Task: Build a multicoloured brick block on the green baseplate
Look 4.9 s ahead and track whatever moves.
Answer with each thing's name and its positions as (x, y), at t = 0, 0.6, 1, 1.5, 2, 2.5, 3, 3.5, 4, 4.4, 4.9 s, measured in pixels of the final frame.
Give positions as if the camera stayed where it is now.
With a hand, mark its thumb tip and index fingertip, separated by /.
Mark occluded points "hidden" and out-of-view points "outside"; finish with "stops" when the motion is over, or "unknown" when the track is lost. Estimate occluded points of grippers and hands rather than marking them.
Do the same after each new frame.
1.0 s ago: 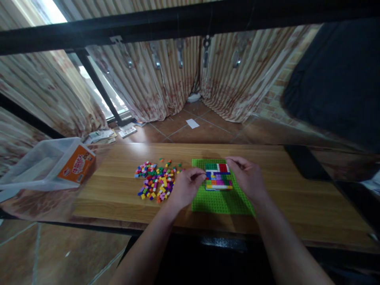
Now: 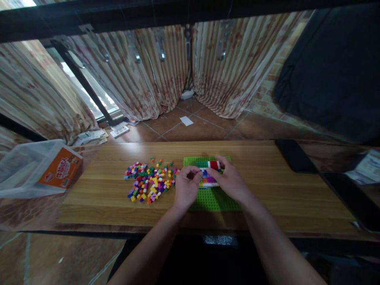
small dark blue brick: hidden hidden hidden hidden hidden hidden hidden (154, 167) (155, 172) (184, 172) (200, 173)
left hand: (202, 173)/(201, 173) (200, 171)/(200, 173) (155, 162)/(156, 161) (131, 179)/(137, 173) (128, 180)/(135, 176) (132, 176)/(137, 172) (136, 171)/(140, 169) (154, 171)/(155, 173) (155, 174)/(157, 175) (184, 176)/(189, 175) (201, 179)/(201, 179)
right hand: (209, 168)/(213, 156) (206, 169)/(210, 158) (216, 163)/(218, 157) (214, 164)/(215, 160) (213, 165)/(214, 162) (214, 165)/(215, 162) (214, 164)/(214, 162) stops

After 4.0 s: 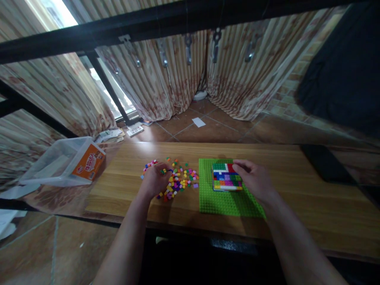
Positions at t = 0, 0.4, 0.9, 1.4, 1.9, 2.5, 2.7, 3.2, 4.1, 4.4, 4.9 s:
small dark blue brick: (172, 171) (201, 173) (218, 175) (220, 175) (222, 173) (222, 175) (223, 175) (221, 175) (218, 175) stops
left hand: (171, 173)/(173, 174) (201, 177)/(205, 176) (218, 181)/(217, 181) (224, 180)/(218, 181) (224, 181)/(225, 178) (219, 177)/(220, 176) (221, 179)/(221, 179) (227, 179)/(223, 176) (213, 177)/(216, 172) (213, 178)/(217, 172) (210, 177)/(214, 171)
right hand: (233, 165)/(231, 163) (233, 165)/(231, 162) (234, 165)/(231, 162) (234, 166)/(231, 162) (234, 165)/(230, 162) (234, 166)/(230, 162) (234, 166)/(230, 162) (235, 166)/(230, 162) (224, 172)/(229, 158) (219, 174)/(229, 158) (220, 172)/(231, 159)

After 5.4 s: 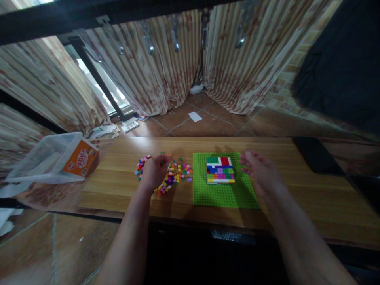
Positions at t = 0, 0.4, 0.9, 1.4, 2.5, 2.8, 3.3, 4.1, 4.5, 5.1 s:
small lilac brick: (189, 180) (189, 180) (189, 180) (189, 180) (189, 180) (189, 180) (189, 180) (190, 178) (200, 169) (209, 172)
left hand: (168, 164)/(171, 164) (156, 172)/(161, 170) (171, 173)/(174, 175) (212, 173)/(215, 174) (211, 172)/(215, 166) (194, 164)/(200, 160) (167, 163)/(170, 161) (190, 178)/(192, 182) (200, 173)/(201, 173) (210, 173)/(210, 174)
right hand: (246, 152)/(245, 154) (241, 154)/(239, 154) (237, 153)/(237, 153) (238, 151)/(237, 152) (219, 166)/(230, 151) (217, 169)/(224, 153) (216, 169)/(224, 154) (219, 163)/(224, 155) (223, 161)/(226, 154) (225, 161)/(225, 156)

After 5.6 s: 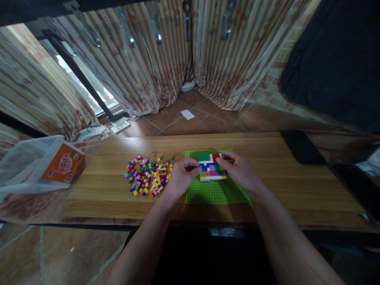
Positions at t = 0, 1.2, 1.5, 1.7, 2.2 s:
left hand: (203, 170)/(201, 169) (141, 158)/(142, 157) (135, 167)/(140, 161) (143, 164)/(148, 159) (144, 165)/(146, 165)
right hand: (216, 159)/(217, 154) (210, 176)/(211, 152) stops

